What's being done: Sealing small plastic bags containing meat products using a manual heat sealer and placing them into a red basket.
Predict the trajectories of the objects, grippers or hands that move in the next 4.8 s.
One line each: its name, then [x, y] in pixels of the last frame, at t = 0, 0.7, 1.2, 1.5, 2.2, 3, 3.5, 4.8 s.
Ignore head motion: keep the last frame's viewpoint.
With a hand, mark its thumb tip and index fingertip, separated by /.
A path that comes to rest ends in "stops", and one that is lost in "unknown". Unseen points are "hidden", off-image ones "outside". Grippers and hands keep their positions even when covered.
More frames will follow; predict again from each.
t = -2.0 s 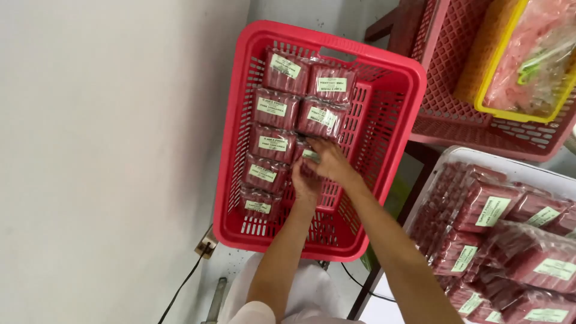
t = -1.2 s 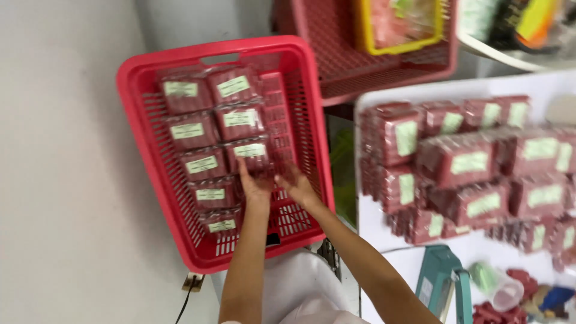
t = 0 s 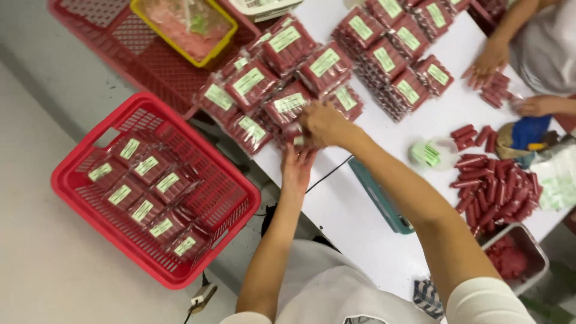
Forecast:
labelled sausage pack: [297, 137] [371, 227] [388, 205] [391, 203] [385, 205] [336, 203] stops
labelled sausage pack: [324, 67] [324, 67] [324, 67] [324, 67] [326, 69] [328, 71] [345, 110] [377, 202]
left hand: [287, 141]/[293, 139] [369, 212]/[364, 209] [378, 191]/[374, 193] [379, 188]/[378, 189] [380, 196]/[376, 194] [339, 201]/[335, 192] [334, 166]/[324, 159] [377, 188]/[370, 192]
right hand: [315, 140]/[302, 125] [411, 215]/[419, 211] [401, 209]/[409, 211] [401, 210]/[408, 212] [415, 206]/[417, 211] [337, 85]/[333, 45] [350, 135]/[358, 122] [401, 207]/[408, 209]

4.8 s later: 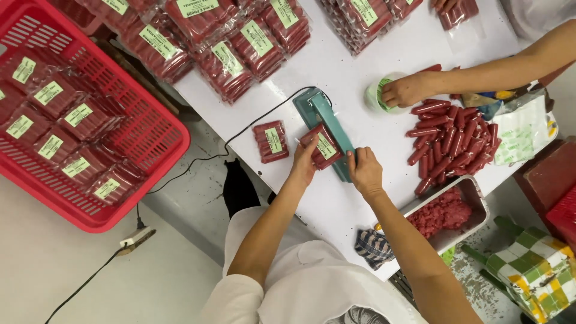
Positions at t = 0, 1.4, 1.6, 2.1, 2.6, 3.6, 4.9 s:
labelled sausage pack: [321, 147] [274, 144] [270, 142] [269, 140] [269, 140] [269, 140] hidden
labelled sausage pack: outside outside outside [303, 146] [312, 183] [318, 143] [271, 142]
left hand: [319, 129]/[315, 135] [279, 143]/[251, 136] [266, 141]/[258, 134] [288, 122]/[303, 131] [317, 178]/[311, 168] [312, 128]/[307, 129] [278, 145]/[249, 136]
right hand: [348, 153]/[356, 156] outside outside [315, 147]/[318, 143] [350, 151]/[363, 148] [344, 150]/[350, 154] [225, 36]/[217, 14]

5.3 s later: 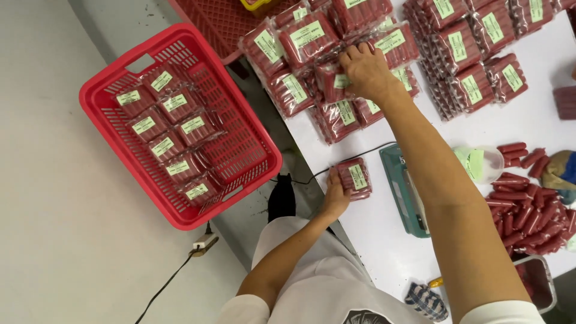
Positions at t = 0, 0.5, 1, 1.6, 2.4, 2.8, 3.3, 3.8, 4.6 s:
teal heat sealer with lever: [405, 191] [405, 191] [411, 183] [405, 179] [414, 186] [410, 190] stops
labelled sausage pack: [337, 79] [392, 201] [384, 231] [397, 192] [390, 198] [359, 189] [354, 176] [363, 184] [349, 175]
labelled sausage pack: hidden [339, 67] [339, 67] [339, 67] [339, 67] [339, 67] [339, 67] [339, 69] [385, 187]
left hand: [349, 189]/[331, 167] [378, 178]/[377, 174] [395, 220]/[385, 216] [401, 180]/[390, 180] [395, 193]/[385, 185] [361, 179]/[353, 173] [360, 179]/[342, 167] [367, 185]/[338, 167] [385, 174]/[384, 168]
right hand: [345, 92]/[341, 61] [379, 202]/[391, 182] [429, 207]/[439, 204] [427, 204]/[428, 208] [445, 206]/[446, 205] [367, 182]/[371, 172] [362, 183]/[373, 168] [353, 82]/[341, 68] [390, 174]/[410, 170]

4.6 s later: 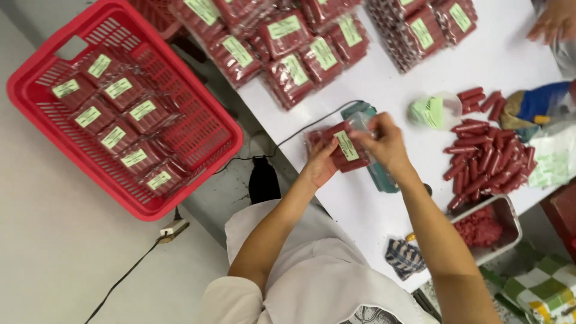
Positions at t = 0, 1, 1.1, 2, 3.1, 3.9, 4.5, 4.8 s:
teal heat sealer with lever: [376, 153] [371, 141] [369, 141] [373, 140] stops
labelled sausage pack: [347, 147] [368, 161] [366, 162] [372, 168] [330, 145] [193, 150] [175, 138] [176, 136]
left hand: [342, 133]/[343, 127] [370, 149]/[362, 149] [368, 150]/[362, 150] [373, 158]/[369, 159] [327, 136]/[305, 133] [185, 153]/[197, 153] [160, 141]/[176, 136] [162, 134]/[176, 130]
right hand: [350, 134]/[370, 127] [389, 163]/[396, 165] [388, 165]/[395, 167] [401, 161]/[402, 163] [325, 129]/[335, 128] [188, 156]/[190, 131] [177, 117]/[195, 115] [178, 131]/[195, 127]

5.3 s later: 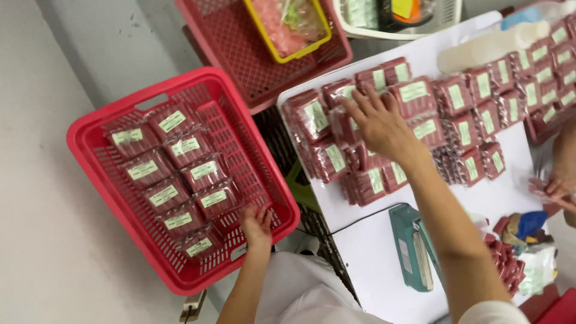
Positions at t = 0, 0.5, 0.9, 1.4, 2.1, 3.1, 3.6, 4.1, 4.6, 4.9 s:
teal heat sealer with lever: [416, 248] [416, 248] [419, 244] [412, 241] [410, 236] [412, 251] [412, 251] [412, 251] [419, 248] [416, 245]
labelled sausage pack: [369, 171] [359, 188] [390, 275] [406, 253] [408, 254] [394, 263] [377, 245] stops
labelled sausage pack: hidden [382, 151] [382, 151] [382, 151] [382, 151] [382, 151] [380, 157] [377, 195] [395, 298] [412, 273]
left hand: [252, 204]/[248, 208] [349, 200]/[336, 183] [393, 266]/[393, 260] [415, 249]/[402, 242] [416, 247]/[408, 242] [397, 252]/[394, 251] [382, 255]/[366, 236] [370, 222]/[366, 210] [397, 288]/[390, 278] [414, 261]/[403, 254]
right hand: [363, 129]/[342, 101] [370, 207]/[383, 193] [435, 264]/[437, 262] [436, 273]/[438, 271] [432, 266]/[431, 267] [398, 267]/[404, 252] [399, 171]/[385, 142] [388, 204]/[396, 197] [447, 280]/[454, 285] [447, 279]/[451, 282]

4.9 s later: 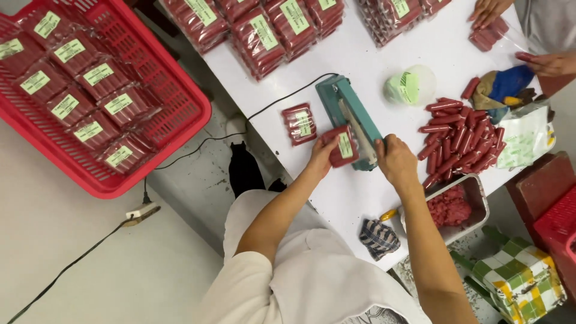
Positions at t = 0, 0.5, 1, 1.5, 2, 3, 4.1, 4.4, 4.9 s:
labelled sausage pack: [341, 146] [344, 132] [342, 131] [307, 144] [302, 126] [298, 119] stops
labelled sausage pack: outside outside outside outside outside [313, 139] [343, 129] [340, 131] [323, 145]
left hand: [342, 132]/[336, 131] [341, 118]/[333, 121] [340, 120]/[334, 120] [298, 121]/[304, 128] [302, 127]/[282, 122] [318, 142]/[315, 126] [346, 121]/[335, 121] [344, 120]/[335, 118] [313, 129]/[314, 130]
right hand: [376, 141]/[385, 146] [371, 141]/[374, 148] [373, 138]/[376, 147] [305, 137]/[314, 127] outside [356, 139]/[365, 143] [360, 141]/[369, 137] [360, 139]/[369, 137] [319, 148]/[334, 129]

